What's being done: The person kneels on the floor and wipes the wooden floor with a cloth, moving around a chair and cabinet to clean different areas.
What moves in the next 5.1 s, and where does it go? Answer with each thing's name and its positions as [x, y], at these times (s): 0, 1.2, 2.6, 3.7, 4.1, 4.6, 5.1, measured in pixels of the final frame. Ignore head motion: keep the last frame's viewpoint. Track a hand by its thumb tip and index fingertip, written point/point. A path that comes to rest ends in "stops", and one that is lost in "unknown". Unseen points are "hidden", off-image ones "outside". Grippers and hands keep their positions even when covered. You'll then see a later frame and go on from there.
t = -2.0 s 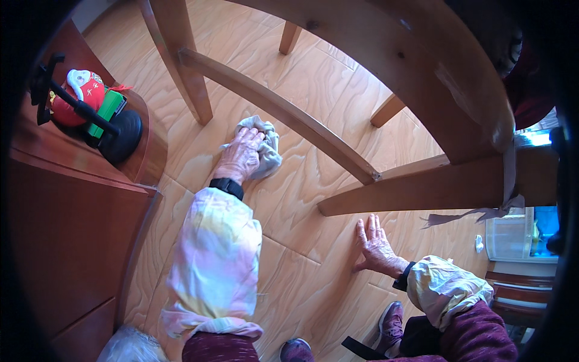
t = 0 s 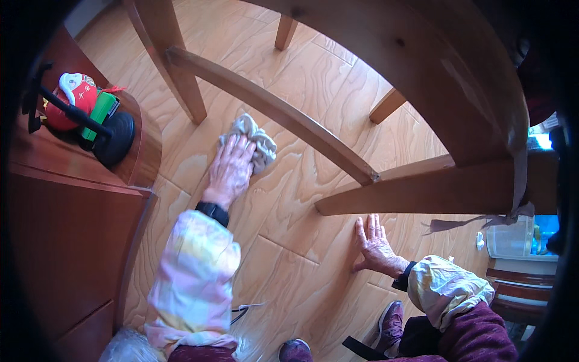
light grey cleaning cloth: [249, 143] [215, 175] [229, 154] [225, 171] [228, 188] [233, 217] [221, 208]
left hand: [251, 164]/[252, 143] [210, 198]/[213, 177] [252, 163]/[250, 138] [248, 176]/[242, 147] [248, 207]/[246, 181] [223, 199]/[217, 194] [207, 168]/[210, 169]

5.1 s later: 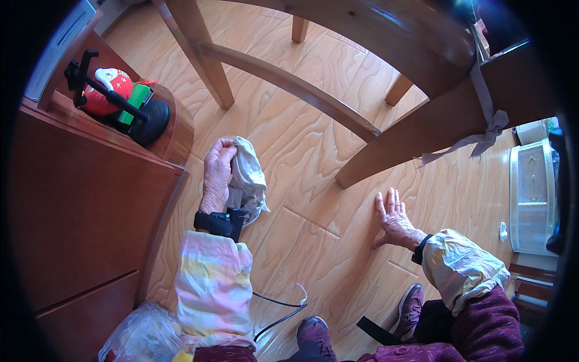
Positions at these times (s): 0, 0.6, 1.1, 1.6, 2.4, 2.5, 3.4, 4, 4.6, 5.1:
light grey cleaning cloth: [247, 179] [265, 146] [266, 145] [267, 141] [262, 141] [262, 140] [260, 139] [256, 149] [260, 174] [250, 174]
left hand: [235, 144]/[238, 144] [269, 134]/[267, 124] [270, 133]/[270, 120] [264, 132]/[267, 118] [267, 128]/[267, 109] [270, 133]/[267, 116] [283, 135]/[272, 111] [285, 170]/[268, 136] [241, 169]/[245, 161] [274, 177]/[268, 153]

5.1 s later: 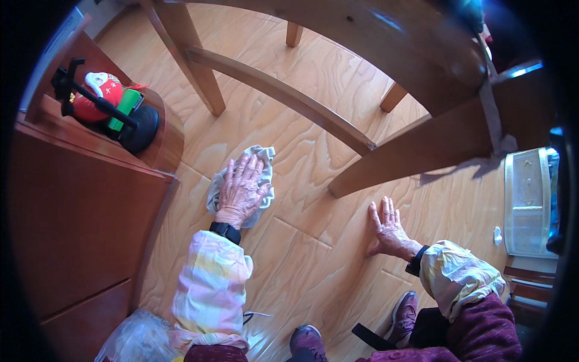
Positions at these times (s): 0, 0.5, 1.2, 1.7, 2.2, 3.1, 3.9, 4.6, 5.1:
light grey cleaning cloth: [242, 184] [257, 163] [258, 151] [259, 148] [241, 190] [269, 140] [318, 282] [306, 240] [291, 201]
left hand: [267, 187]/[261, 161] [270, 152]/[257, 132] [280, 146]/[265, 121] [289, 139]/[268, 115] [252, 204]/[255, 194] [275, 160]/[279, 143] [308, 298]/[310, 284] [320, 301]/[320, 302] [306, 266]/[305, 263]

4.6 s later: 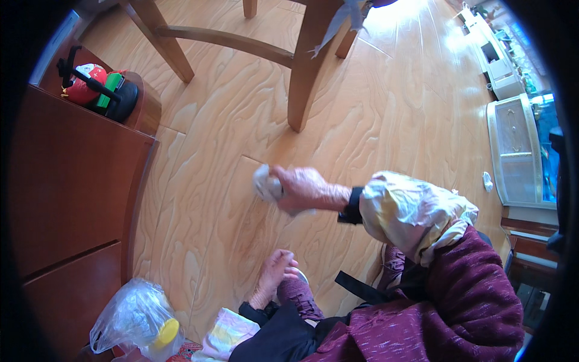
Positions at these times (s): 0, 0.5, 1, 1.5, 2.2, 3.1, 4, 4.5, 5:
light grey cleaning cloth: [271, 186] [258, 151] [267, 180] [262, 137] [259, 129] [263, 145] [256, 151] [245, 200] [262, 138]
left hand: [290, 253]/[292, 255] [270, 213]/[270, 210] [279, 204]/[292, 184] [270, 142]/[275, 122] [270, 136]/[272, 115] [272, 161]/[275, 136] [257, 163]/[266, 142] [251, 208]/[255, 185] [267, 140]/[276, 123]
right hand: [282, 198]/[278, 178] [286, 173]/[268, 161] [343, 185]/[324, 172] [391, 205]/[382, 190] [393, 201]/[386, 192] [377, 219]/[391, 230] [374, 237]/[386, 234] [382, 236]/[396, 230] [380, 244]/[392, 242]

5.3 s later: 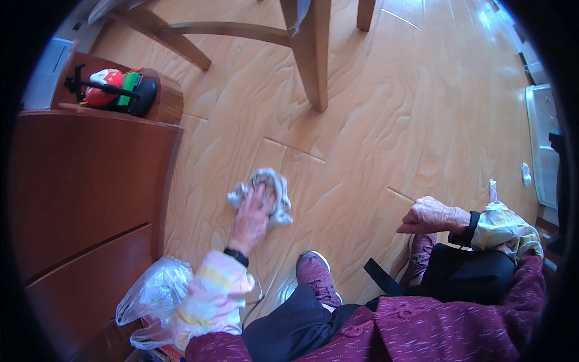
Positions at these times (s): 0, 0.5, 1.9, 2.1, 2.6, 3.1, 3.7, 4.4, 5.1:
light grey cleaning cloth: [263, 195] [264, 201] [298, 159] [310, 197] [334, 143] [272, 249] [300, 184] [308, 162] [320, 154]
left hand: [264, 217]/[273, 197] [266, 209]/[269, 187] [307, 185]/[309, 158] [317, 220]/[325, 193] [343, 152]/[346, 124] [273, 266]/[284, 246] [302, 181]/[311, 168] [309, 176]/[319, 163] [326, 166]/[330, 157]
right hand: [402, 230]/[415, 227] [404, 222]/[414, 219] [408, 233]/[418, 229] [414, 221]/[425, 220] [411, 221]/[424, 221] [409, 211]/[419, 206] [408, 222]/[418, 220] [405, 222]/[412, 220] [408, 224]/[417, 222]

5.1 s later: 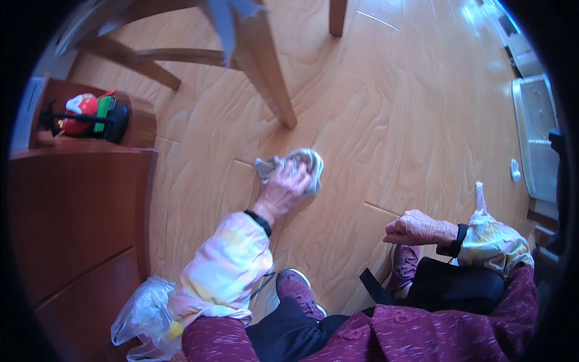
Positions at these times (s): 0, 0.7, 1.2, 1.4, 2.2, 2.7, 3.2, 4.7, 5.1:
light grey cleaning cloth: [293, 172] [267, 175] [257, 179] [246, 241] [230, 169] [226, 275] [208, 216] [216, 281] [211, 267]
left hand: [300, 184]/[304, 174] [275, 181]/[274, 161] [266, 188]/[262, 172] [255, 251]/[247, 236] [246, 170]/[230, 155] [230, 279]/[214, 272] [225, 210]/[201, 204] [203, 275]/[193, 275] [197, 260]/[189, 264]
right hand: [387, 240]/[398, 236] [389, 240]/[399, 235] [395, 234]/[405, 227] [392, 230]/[403, 223] [398, 238]/[408, 231] stops

